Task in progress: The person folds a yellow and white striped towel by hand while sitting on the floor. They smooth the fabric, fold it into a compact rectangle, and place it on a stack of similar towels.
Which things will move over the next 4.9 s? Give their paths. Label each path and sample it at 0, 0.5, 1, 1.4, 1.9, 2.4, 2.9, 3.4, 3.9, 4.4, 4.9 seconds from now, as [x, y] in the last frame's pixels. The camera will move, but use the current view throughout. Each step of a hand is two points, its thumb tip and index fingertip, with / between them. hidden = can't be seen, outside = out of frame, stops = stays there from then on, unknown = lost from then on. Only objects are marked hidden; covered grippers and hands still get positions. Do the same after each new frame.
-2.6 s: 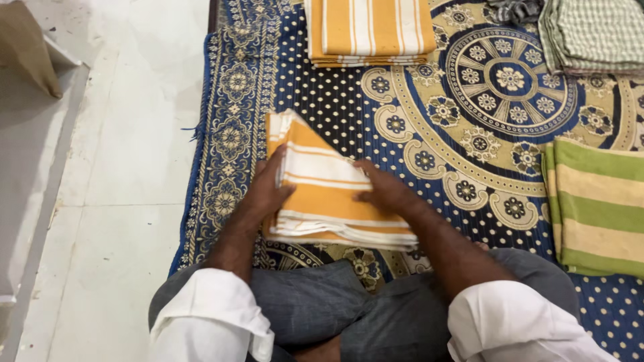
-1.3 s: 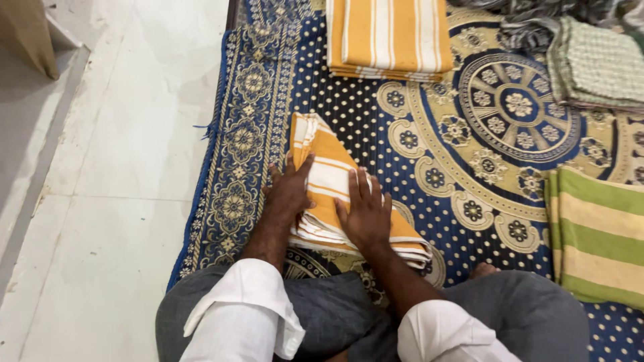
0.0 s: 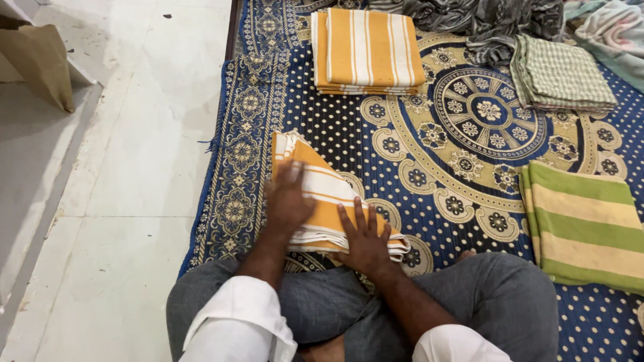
yellow and white striped towel: [324, 204] [324, 204] [327, 202] [325, 207] [321, 204] [323, 204] [341, 198] stops
left hand: [313, 200]/[302, 161] [321, 187]/[309, 162] [296, 215]/[285, 201] [297, 207]/[285, 202] [298, 212]/[279, 188] [309, 196]/[301, 176] [300, 189]/[291, 176] [310, 203]/[304, 187] stops
right hand: [333, 260]/[341, 207] [332, 260]/[340, 207] [336, 255]/[343, 208] [359, 242]/[346, 218] [338, 243]/[325, 230] [336, 248]/[317, 225] [400, 173]/[411, 143] [327, 209]/[328, 177] [377, 170]/[391, 150] [341, 176]/[348, 149] [350, 169]/[361, 144]

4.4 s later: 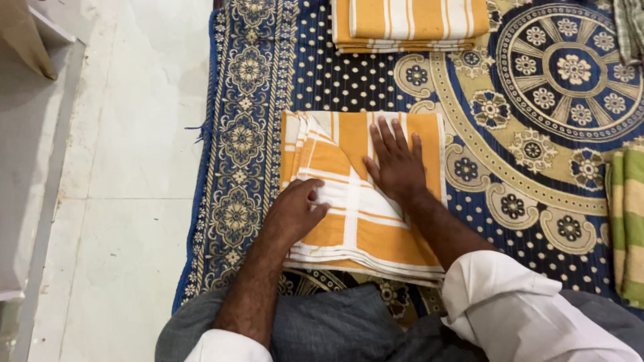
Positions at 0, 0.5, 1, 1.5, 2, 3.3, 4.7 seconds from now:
left hand: [327, 204]/[318, 181] [324, 205]/[317, 181] [304, 199]/[276, 170] [306, 214]/[278, 178] [293, 195]/[280, 178] [288, 195]/[278, 174] [293, 194]/[278, 174]
right hand: [363, 158]/[372, 124] [374, 151]/[390, 117] [422, 193]/[437, 152] [428, 228]/[433, 205] [354, 251]/[348, 236] [461, 146]/[468, 130] [434, 174]/[433, 144]

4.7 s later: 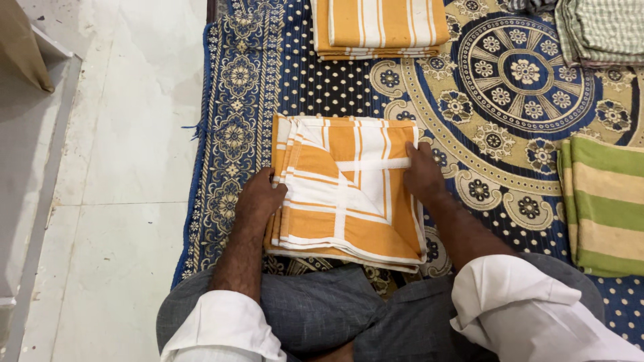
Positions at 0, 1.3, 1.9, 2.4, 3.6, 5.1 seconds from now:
right hand: [411, 168]/[409, 142] [377, 160]/[392, 132] [363, 163]/[376, 137] [336, 242]/[334, 228] [334, 228]/[340, 226] [426, 155]/[419, 150]

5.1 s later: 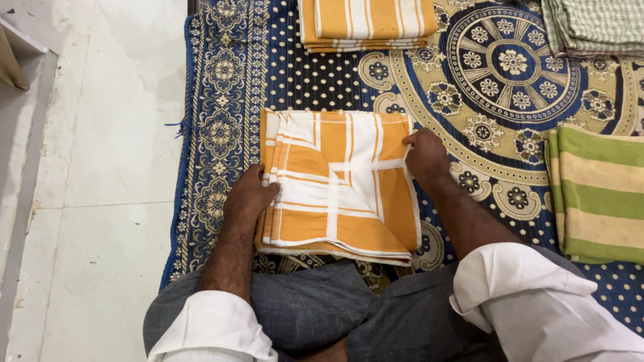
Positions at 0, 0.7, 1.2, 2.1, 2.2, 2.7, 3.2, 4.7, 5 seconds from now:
left hand: [279, 187]/[262, 169] [276, 187]/[260, 169] [281, 189]/[263, 170] [280, 190]/[269, 175] [281, 191]/[267, 173] [280, 195]/[259, 169] [284, 199]/[263, 168] [291, 194]/[266, 157] [291, 195]/[267, 158]
right hand: [415, 148]/[407, 143] [326, 189]/[326, 156] [370, 151]/[383, 122] [350, 155]/[370, 122] [346, 155]/[366, 119] [344, 172]/[345, 138] [331, 253]/[314, 221] [422, 129]/[419, 113] [379, 144]/[379, 121]

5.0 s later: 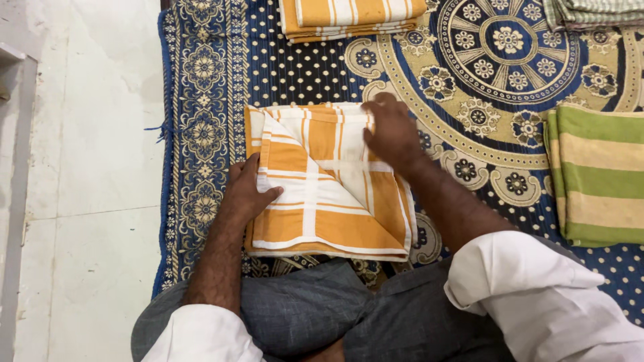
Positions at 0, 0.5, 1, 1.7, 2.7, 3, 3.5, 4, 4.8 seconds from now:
left hand: [281, 191]/[254, 154] [282, 191]/[255, 155] [280, 192]/[254, 156] [283, 196]/[255, 156] [281, 200]/[253, 158] [275, 192]/[252, 157] [257, 180]/[250, 168] [263, 182]/[252, 170] [274, 196]/[253, 144]
right hand: [370, 133]/[368, 109] [393, 143]/[404, 131] [396, 138]/[396, 116] [343, 143]/[348, 102] [332, 156]/[341, 120] [340, 157]/[344, 122] [304, 256]/[288, 246] [367, 145]/[357, 146] [293, 192]/[295, 151]

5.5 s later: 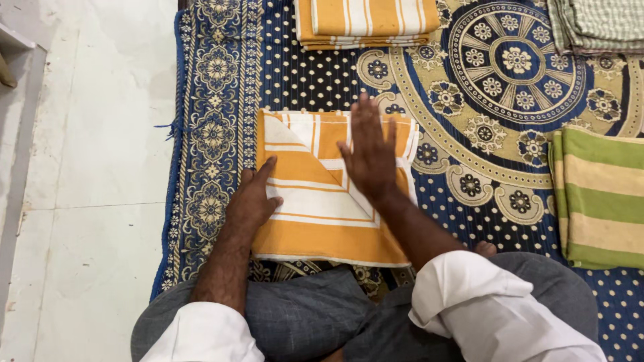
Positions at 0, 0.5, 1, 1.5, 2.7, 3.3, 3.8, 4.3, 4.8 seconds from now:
left hand: [281, 202]/[271, 156] [282, 202]/[272, 157] [284, 195]/[262, 156] [267, 171]/[248, 153] [268, 168]/[259, 150] [275, 167]/[282, 164] [288, 199]/[296, 164] [297, 193]/[297, 161] [303, 208]/[296, 162]
right hand: [340, 145]/[358, 109] [350, 150]/[366, 117] [345, 172]/[353, 134] [312, 208]/[304, 182] [333, 202]/[333, 206] [389, 134]/[395, 110] [304, 197]/[306, 160] [349, 144]/[370, 112] [298, 154]/[295, 122]

